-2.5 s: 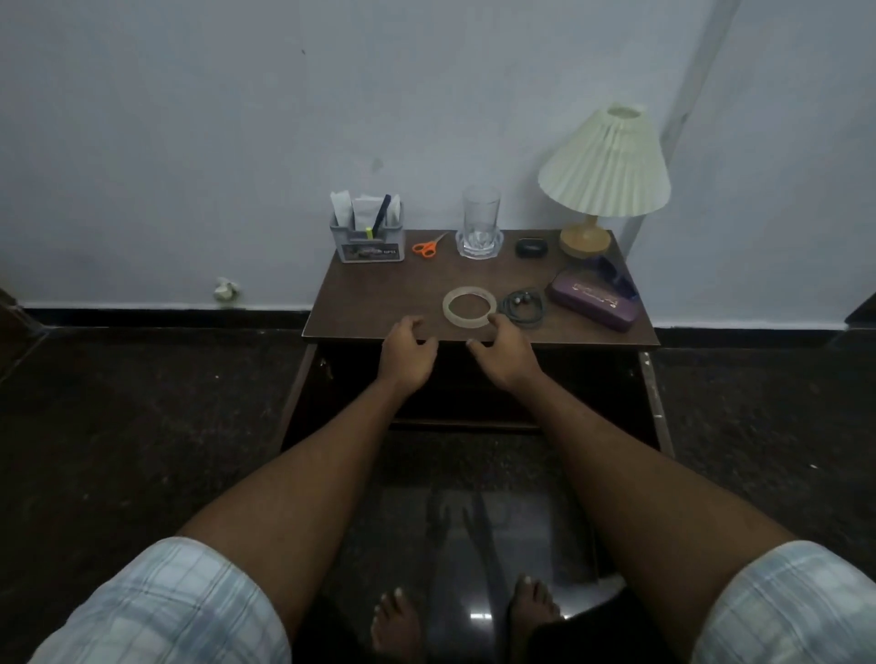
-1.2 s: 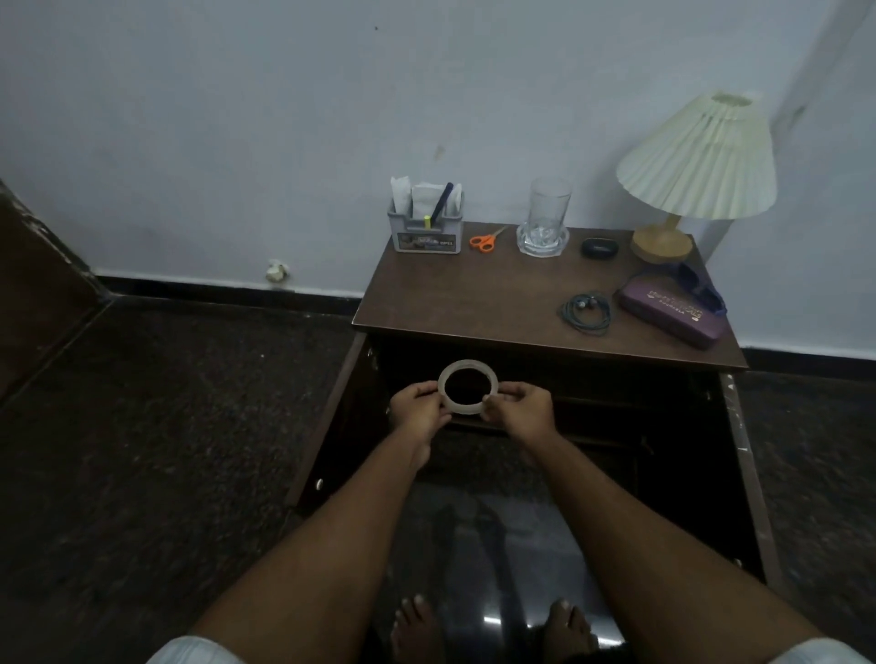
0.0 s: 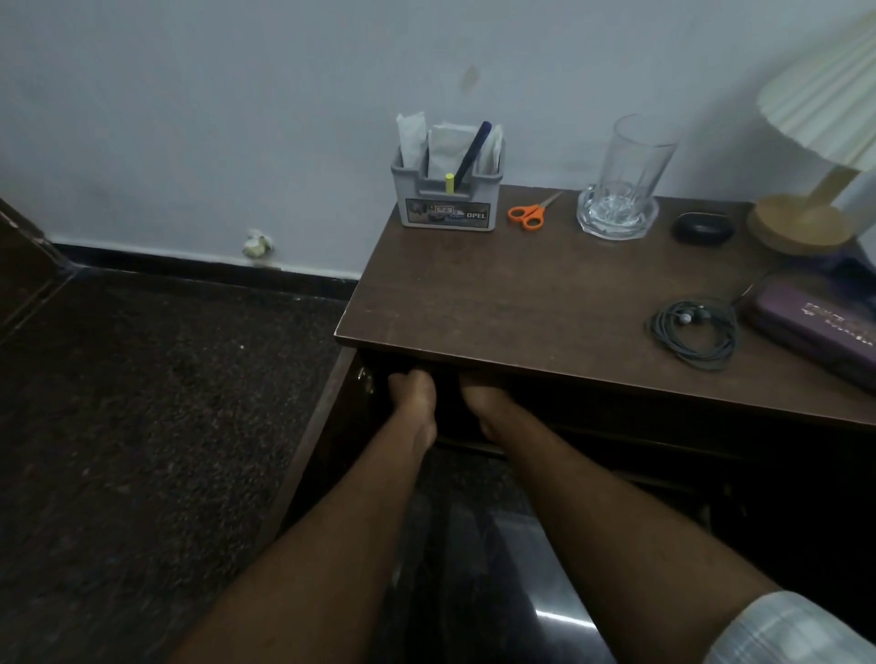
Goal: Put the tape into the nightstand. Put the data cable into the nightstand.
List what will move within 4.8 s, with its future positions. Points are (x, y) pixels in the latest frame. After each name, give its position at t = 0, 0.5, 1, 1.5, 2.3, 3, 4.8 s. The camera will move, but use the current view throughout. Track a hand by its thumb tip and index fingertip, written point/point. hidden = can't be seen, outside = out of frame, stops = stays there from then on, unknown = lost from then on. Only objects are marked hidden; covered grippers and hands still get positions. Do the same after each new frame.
coiled gray data cable: (694, 333) (694, 333) (694, 333) (694, 333) (696, 334) (682, 384) hidden
left hand: (421, 379)/(415, 368) (448, 385)/(446, 382) (507, 392)/(522, 391) (644, 341)/(635, 326) (682, 339)/(671, 329) (676, 370)/(654, 369) unknown
right hand: (460, 359)/(460, 356) (461, 396)/(461, 393) (532, 406)/(523, 411) (725, 341)/(759, 349) (717, 348)/(729, 354) (724, 364)/(700, 415) unknown

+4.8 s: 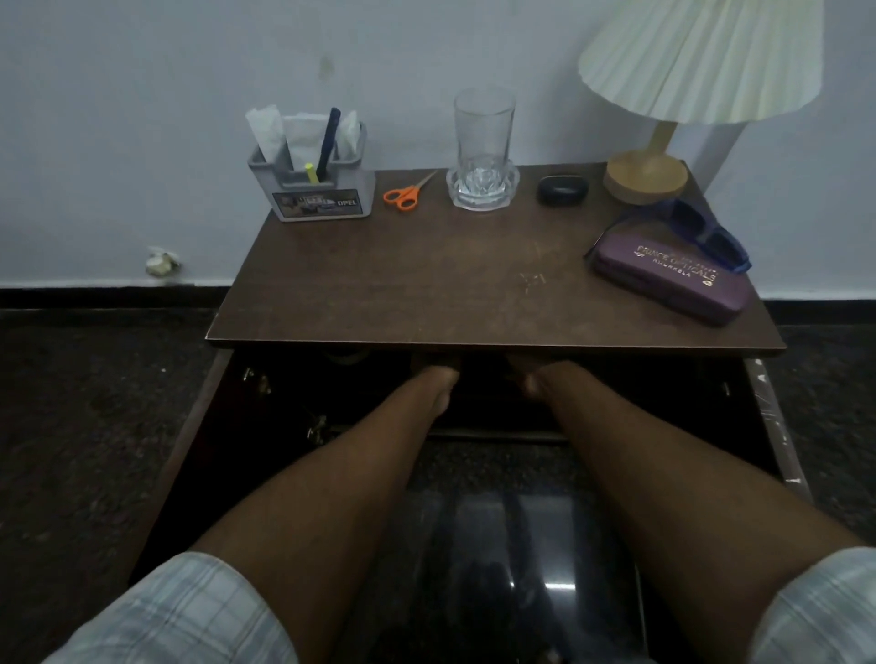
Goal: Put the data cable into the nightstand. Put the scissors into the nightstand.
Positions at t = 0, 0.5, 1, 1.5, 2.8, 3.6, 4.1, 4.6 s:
orange-handled scissors: (407, 193) (407, 193) (407, 193) (407, 193) (396, 211) (416, 301) (420, 352) (429, 419)

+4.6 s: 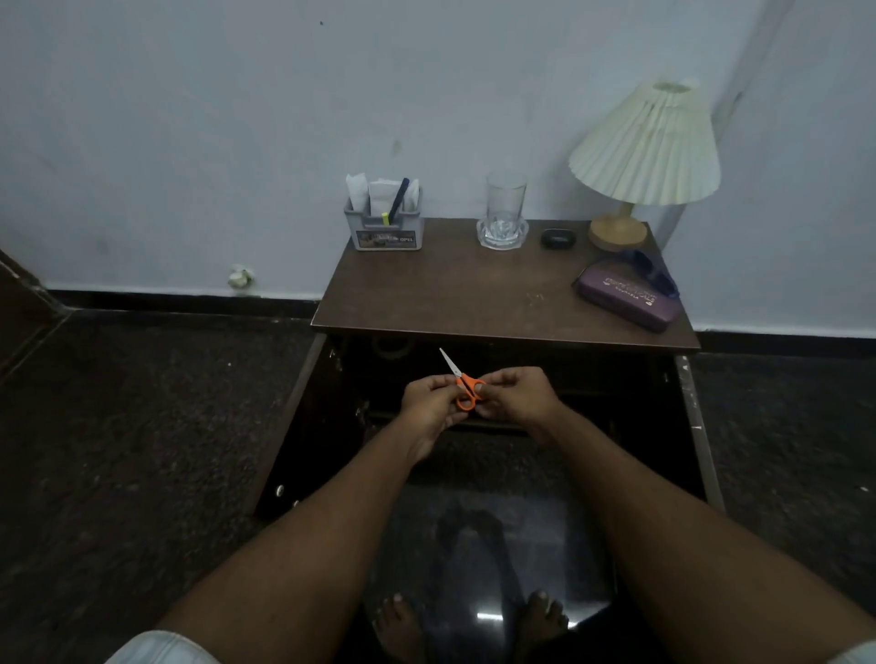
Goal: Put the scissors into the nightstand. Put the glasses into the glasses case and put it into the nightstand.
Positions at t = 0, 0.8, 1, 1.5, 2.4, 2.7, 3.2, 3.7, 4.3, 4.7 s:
orange-handled scissors: (463, 382) (460, 380) (459, 378) (454, 368) hidden hidden (447, 354) stops
left hand: (462, 392)/(464, 384) (451, 385)/(458, 375) (450, 383)/(455, 374) (443, 375)/(437, 372) (435, 353)/(425, 354) (433, 356)/(425, 356) (440, 369)/(452, 365) (489, 352)/(504, 347) (561, 324)/(577, 318) (559, 309)/(571, 305)
right hand: (481, 391)/(478, 390) (470, 385)/(468, 385) (469, 381)/(466, 383) (467, 372)/(463, 375) (458, 356)/(464, 355) (461, 359)/(466, 362) (463, 372)/(464, 375) (509, 355)/(504, 357) (633, 286)/(637, 288) (650, 280)/(654, 278)

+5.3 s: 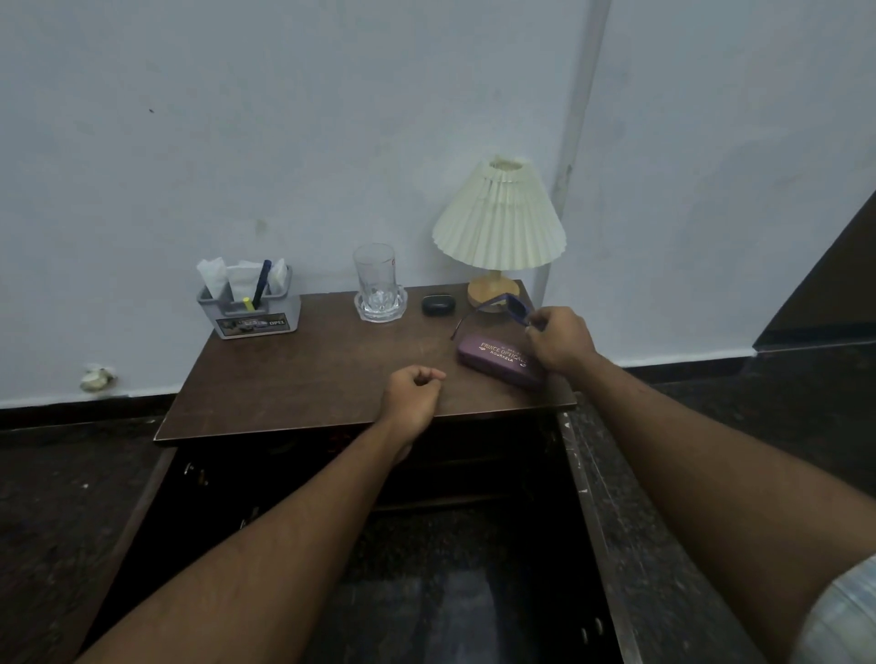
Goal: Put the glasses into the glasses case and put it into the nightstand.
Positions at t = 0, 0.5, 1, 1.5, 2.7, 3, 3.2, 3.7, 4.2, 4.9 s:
blue sunglasses: (520, 311) (468, 303) (378, 353) (356, 371) (349, 364) (344, 361) (346, 366) (345, 381) stops
left hand: (435, 382)/(446, 376) (371, 372)/(377, 360) (301, 391)/(298, 367) (301, 378)/(298, 364) (334, 364)/(334, 362) (332, 376)/(329, 361) (294, 378)/(301, 366) (300, 381)/(306, 389) (297, 386)/(294, 381) (447, 378)/(441, 362)
right hand: (531, 328)/(529, 323) (481, 323)/(476, 312) (392, 374)/(394, 352) (374, 390)/(370, 372) (382, 351)/(382, 351) (380, 363)/(378, 366) (386, 366)/(380, 365) (381, 375)/(378, 372) (384, 377)/(389, 368) (476, 373)/(488, 342)

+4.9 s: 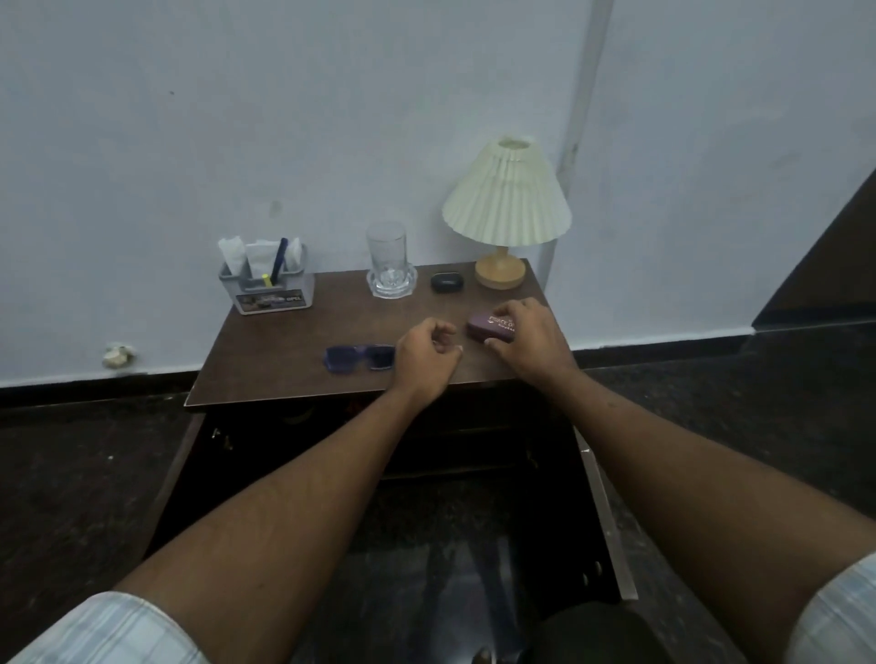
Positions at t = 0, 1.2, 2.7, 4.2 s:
blue sunglasses: (361, 357) (361, 357) (361, 357) (356, 382)
purple glasses case: (501, 329) (397, 351) (372, 418) (371, 418)
left hand: (458, 347)/(453, 332) (395, 381)/(364, 339) (356, 463)/(317, 386) (348, 461)/(316, 383)
right hand: (485, 343)/(497, 313) (408, 373)/(403, 334) (362, 388)/(363, 384) (361, 380)/(361, 374)

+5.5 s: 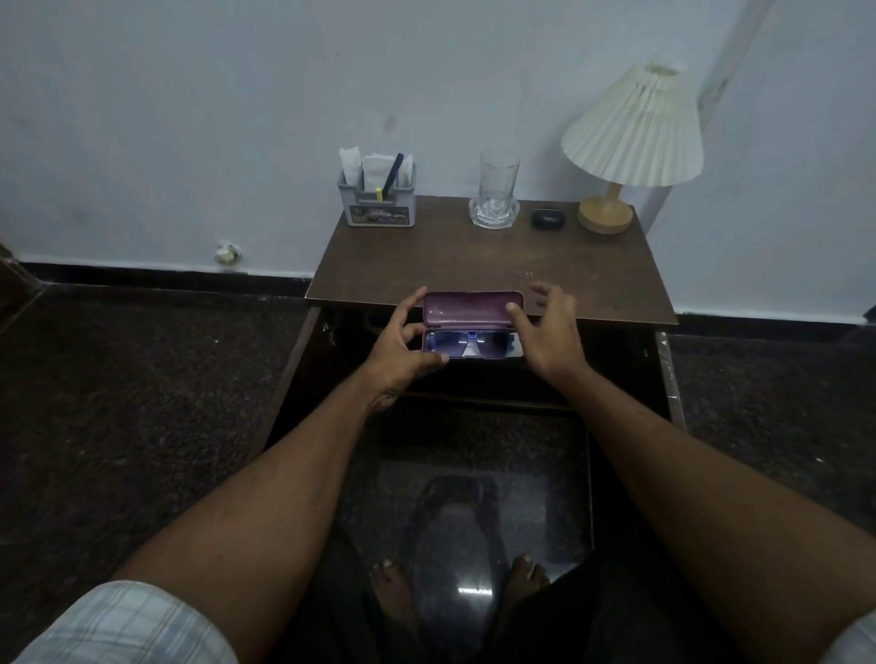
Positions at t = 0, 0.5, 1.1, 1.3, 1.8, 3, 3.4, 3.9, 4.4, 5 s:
purple glasses case: (472, 326) (470, 336) (468, 340) (466, 340) (472, 330) (503, 366) (528, 362) (538, 344) (542, 336) (550, 333)
left hand: (449, 364)/(430, 292) (445, 359)/(432, 306) (436, 332)/(436, 322) (438, 333)/(435, 322) (435, 313)/(437, 315) (468, 370)/(462, 358) (498, 371)/(489, 359) (521, 352)/(507, 351) (526, 354)/(521, 356) (510, 363)/(506, 351)
right hand: (510, 305)/(530, 289) (519, 312)/(508, 327) (500, 332)/(503, 327) (495, 332)/(502, 326) (508, 310)/(507, 320) (542, 365)/(548, 359) (558, 359)/(562, 357) (570, 341)/(573, 343) (570, 324)/(584, 320) (556, 351)/(566, 351)

